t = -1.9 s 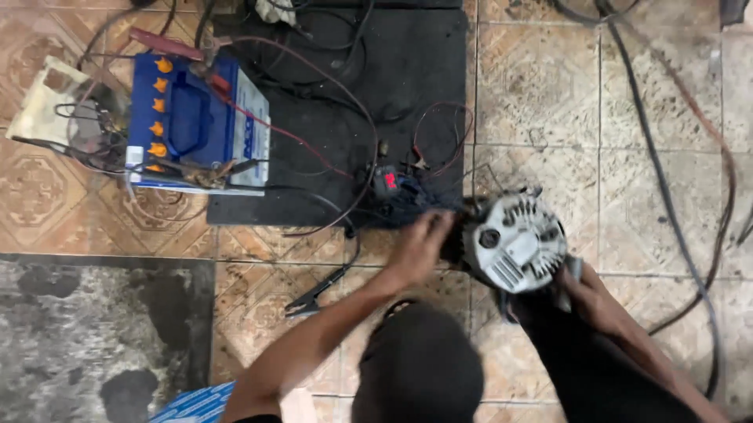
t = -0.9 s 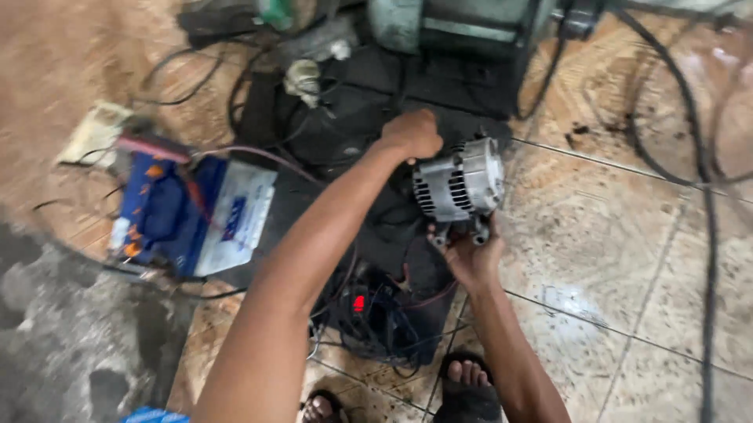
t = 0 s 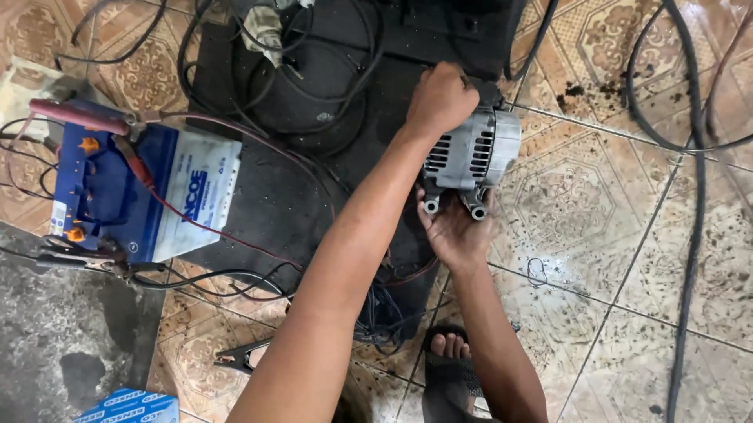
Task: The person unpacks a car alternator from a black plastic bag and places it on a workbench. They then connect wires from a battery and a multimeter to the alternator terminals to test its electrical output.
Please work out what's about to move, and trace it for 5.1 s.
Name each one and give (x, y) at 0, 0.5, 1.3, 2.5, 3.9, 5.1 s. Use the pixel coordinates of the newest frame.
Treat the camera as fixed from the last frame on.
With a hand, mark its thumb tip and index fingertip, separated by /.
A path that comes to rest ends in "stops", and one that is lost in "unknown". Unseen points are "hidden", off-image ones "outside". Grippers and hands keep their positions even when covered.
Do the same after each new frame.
silver car alternator: (471, 150) (469, 148) (470, 150) (433, 165) (469, 150) (429, 117)
left hand: (468, 87)/(452, 91) (464, 80)/(468, 79) (469, 94)/(446, 106) (440, 103)/(417, 99) (479, 95)/(470, 80) (400, 143)/(384, 153)
right hand: (490, 187)/(447, 173) (490, 222)/(470, 213) (479, 165)/(509, 143) (399, 202)/(471, 165) (545, 122)/(563, 98) (471, 115)/(485, 110)

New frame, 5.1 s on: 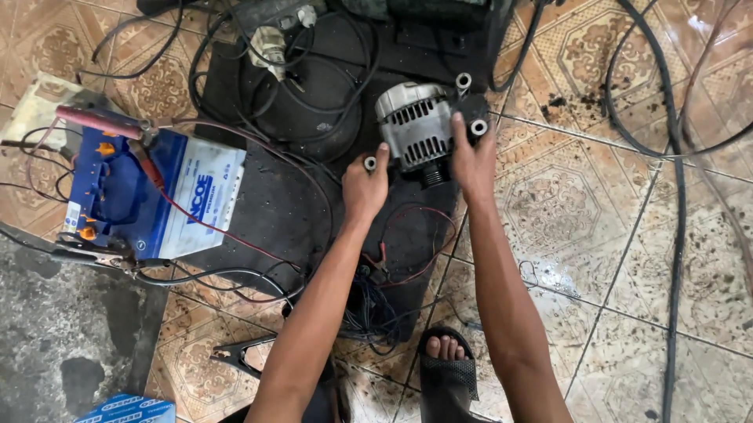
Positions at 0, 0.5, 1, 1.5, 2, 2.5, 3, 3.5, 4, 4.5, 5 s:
silver car alternator: (419, 127) (404, 127) (424, 102) (415, 117) (404, 136) (400, 141) (395, 135) (411, 152) (420, 141) (420, 133) (438, 155)
left hand: (392, 150)/(378, 161) (375, 99)/(389, 131) (397, 120)/(430, 120) (347, 126)/(361, 146) (367, 129)/(368, 141) (358, 139)/(359, 130) (373, 171)/(362, 156) (395, 190)/(374, 154) (420, 194)/(389, 157) (389, 239)/(387, 238) (386, 209)/(362, 185)
right hand: (458, 125)/(472, 121) (428, 91)/(450, 97) (417, 105)/(429, 66) (401, 135)/(423, 138) (360, 186)/(367, 181) (417, 140)/(442, 126) (425, 110)/(425, 106) (457, 137)/(459, 141) (468, 126)/(470, 132) (472, 111)/(476, 115) (490, 147)/(490, 151)

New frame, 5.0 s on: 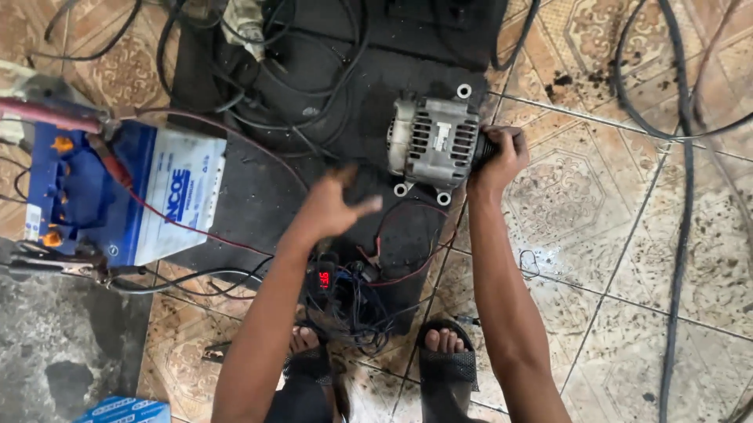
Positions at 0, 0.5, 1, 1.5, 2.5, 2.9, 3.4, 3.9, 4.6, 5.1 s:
black rubber drive belt: (514, 34) (514, 34) (514, 34) (514, 34) (514, 34) (514, 34) outside (559, 54) (583, 109) (571, 94)
left hand: (380, 202)/(353, 175) (438, 101)/(396, 96) (442, 115)/(413, 98) (437, 106)/(408, 96) (411, 173)/(408, 163) (404, 177)/(399, 168) (407, 179)/(395, 171) (414, 186)/(398, 171) (417, 206)/(380, 185) (451, 123)/(419, 94)
right hand: (491, 131)/(492, 136) (491, 136)/(487, 135) (492, 154)/(490, 150) (493, 145)/(488, 139) (400, 95)/(427, 89) (410, 73)/(413, 71) (510, 4)/(506, 15) (602, 40)/(585, 47) (609, 163)/(592, 176) (698, 131)/(742, 138)

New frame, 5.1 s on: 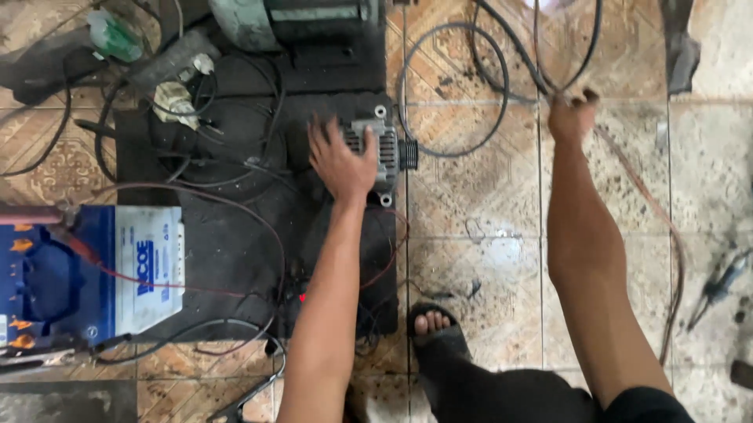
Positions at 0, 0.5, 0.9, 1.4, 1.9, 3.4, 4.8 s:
black rubber drive belt: (535, 41) (548, 21) outside outside (498, 22) (460, 19) (425, 54)
left hand: (368, 132)/(335, 116) (359, 132)/(346, 121) stops
right hand: (555, 94)/(585, 90) (587, 54)/(582, 59) outside outside (507, 82)/(497, 81) outside (444, 85)/(437, 85)

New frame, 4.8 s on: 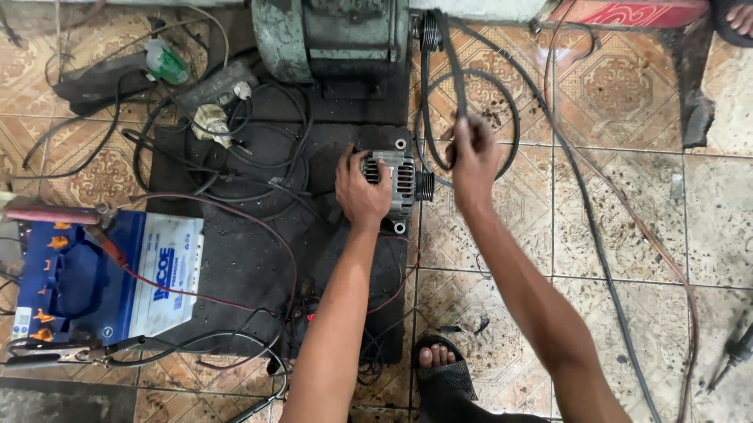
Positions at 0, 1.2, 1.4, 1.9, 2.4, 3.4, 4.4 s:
silver car alternator: (392, 181) (392, 183) (391, 183) (385, 183) (386, 187) (384, 199) (383, 198)
black rubber drive belt: (445, 94) (430, 121) (429, 123) (427, 125) (428, 124) (426, 131) (426, 134)
left hand: (379, 163)/(368, 153) (376, 163)/(366, 154) (380, 167)/(368, 156) (412, 225)/(339, 196) (414, 233)/(344, 203) (415, 247)/(344, 216) (410, 250)/(343, 216)
right hand: (461, 123)/(455, 122) (435, 213)/(429, 211) (434, 217)/(428, 214) (433, 222)/(430, 211) (436, 230)/(436, 214) (426, 232)/(431, 214) (435, 238)/(452, 223)

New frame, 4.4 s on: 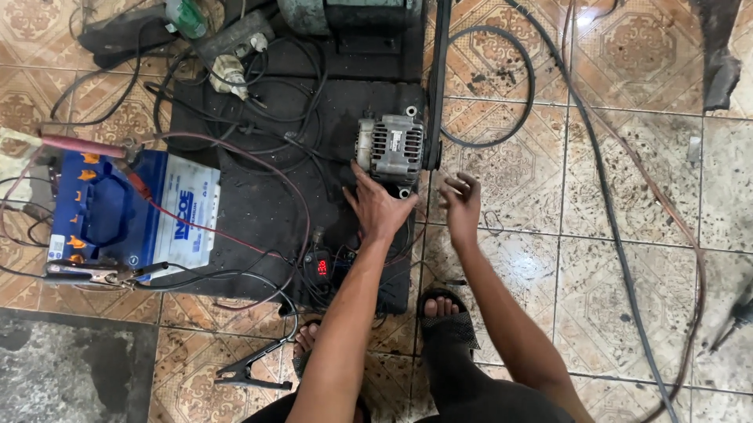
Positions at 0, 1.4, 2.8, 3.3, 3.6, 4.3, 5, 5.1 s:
right hand: (443, 188)/(460, 174) (429, 154)/(438, 138) (434, 151)/(439, 153) (435, 120)/(441, 118) (437, 115)/(440, 113) (438, 138)/(442, 133) (460, 132)/(459, 124) (468, 129)/(466, 124)

